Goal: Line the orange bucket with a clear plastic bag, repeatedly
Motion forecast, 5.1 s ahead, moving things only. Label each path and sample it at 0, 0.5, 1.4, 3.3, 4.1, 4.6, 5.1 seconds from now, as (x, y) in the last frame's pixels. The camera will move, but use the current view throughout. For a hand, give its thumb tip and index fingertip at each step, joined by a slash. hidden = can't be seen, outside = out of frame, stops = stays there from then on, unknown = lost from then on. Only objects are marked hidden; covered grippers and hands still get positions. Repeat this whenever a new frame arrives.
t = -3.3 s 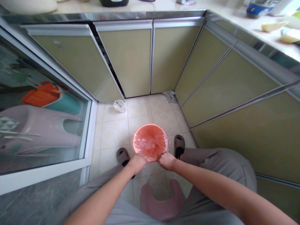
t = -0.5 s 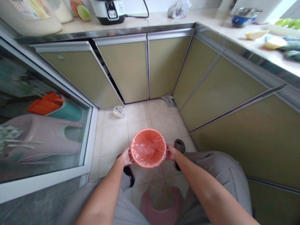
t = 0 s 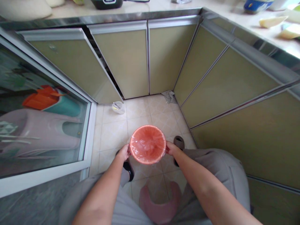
clear plastic bag: (148, 145) (148, 144) (148, 145) outside (152, 185) (151, 168) (151, 166)
orange bucket: (148, 144) (148, 144) (148, 144) (148, 144) (148, 146) (146, 130) (146, 131)
left hand: (131, 144)/(130, 146) (129, 143)/(128, 144) (132, 133)/(132, 132) outside (143, 158)/(143, 158) (142, 140)/(141, 142) (142, 149)/(140, 150)
right hand: (162, 142)/(162, 143) (166, 139)/(168, 141) (163, 132)/(164, 131) unknown

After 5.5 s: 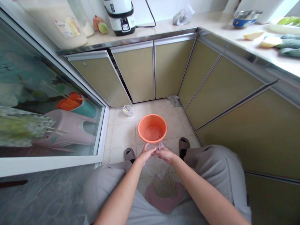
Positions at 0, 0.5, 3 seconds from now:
clear plastic bag: (158, 161) (157, 162) (142, 129)
left hand: (156, 147)/(149, 144) (151, 150)/(148, 151) (153, 150)/(149, 152)
right hand: (153, 152)/(152, 150) (166, 149)/(169, 151) (171, 138)/(166, 139)

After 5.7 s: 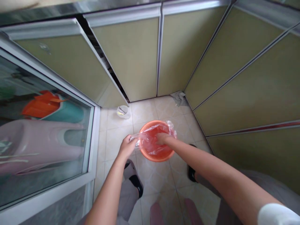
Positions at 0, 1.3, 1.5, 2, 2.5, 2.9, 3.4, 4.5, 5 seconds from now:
left hand: (139, 138)/(137, 140) (135, 136)/(134, 135) (137, 142)/(136, 133) (139, 133)/(139, 134) (140, 126)/(140, 125) (142, 122)/(141, 127) (141, 130)/(140, 131) (153, 153)/(155, 154) (151, 163)/(153, 153)
right hand: (157, 144)/(155, 140) (177, 139)/(175, 139) (177, 136)/(179, 130) (171, 128)/(170, 127) (168, 132)/(168, 125) (168, 119)/(168, 120) (168, 124)/(169, 125) (165, 147)/(162, 146) unknown

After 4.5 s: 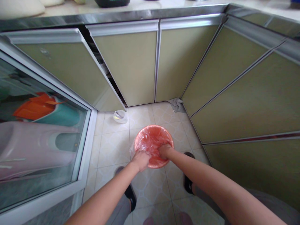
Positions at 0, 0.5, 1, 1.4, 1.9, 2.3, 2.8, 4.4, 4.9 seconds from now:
clear plastic bag: (153, 145) (153, 146) (153, 146) (155, 147) (159, 163) (162, 172) (162, 171) (159, 160) (157, 160)
left hand: (148, 161)/(150, 162) (144, 172)/(147, 161) (143, 167)/(147, 161) (145, 163)/(148, 162) (144, 176)/(148, 175) (134, 175)/(134, 164) (145, 168)/(148, 163) (141, 161)/(139, 153) (136, 160)/(134, 157)

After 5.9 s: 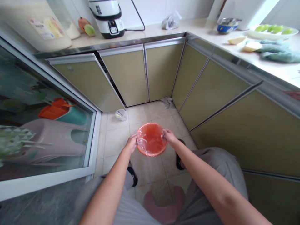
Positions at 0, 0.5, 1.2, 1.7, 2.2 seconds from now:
clear plastic bag: (151, 140) (150, 140) (154, 163) (171, 220) (155, 179)
left hand: (140, 135)/(140, 135) (138, 131)/(137, 128) (114, 175)/(121, 152) (116, 215)/(127, 191) (134, 167)/(133, 169)
right hand: (163, 130)/(162, 132) (158, 124)/(156, 125) (198, 164)/(188, 148) (224, 210)/(207, 178) (174, 162)/(175, 163)

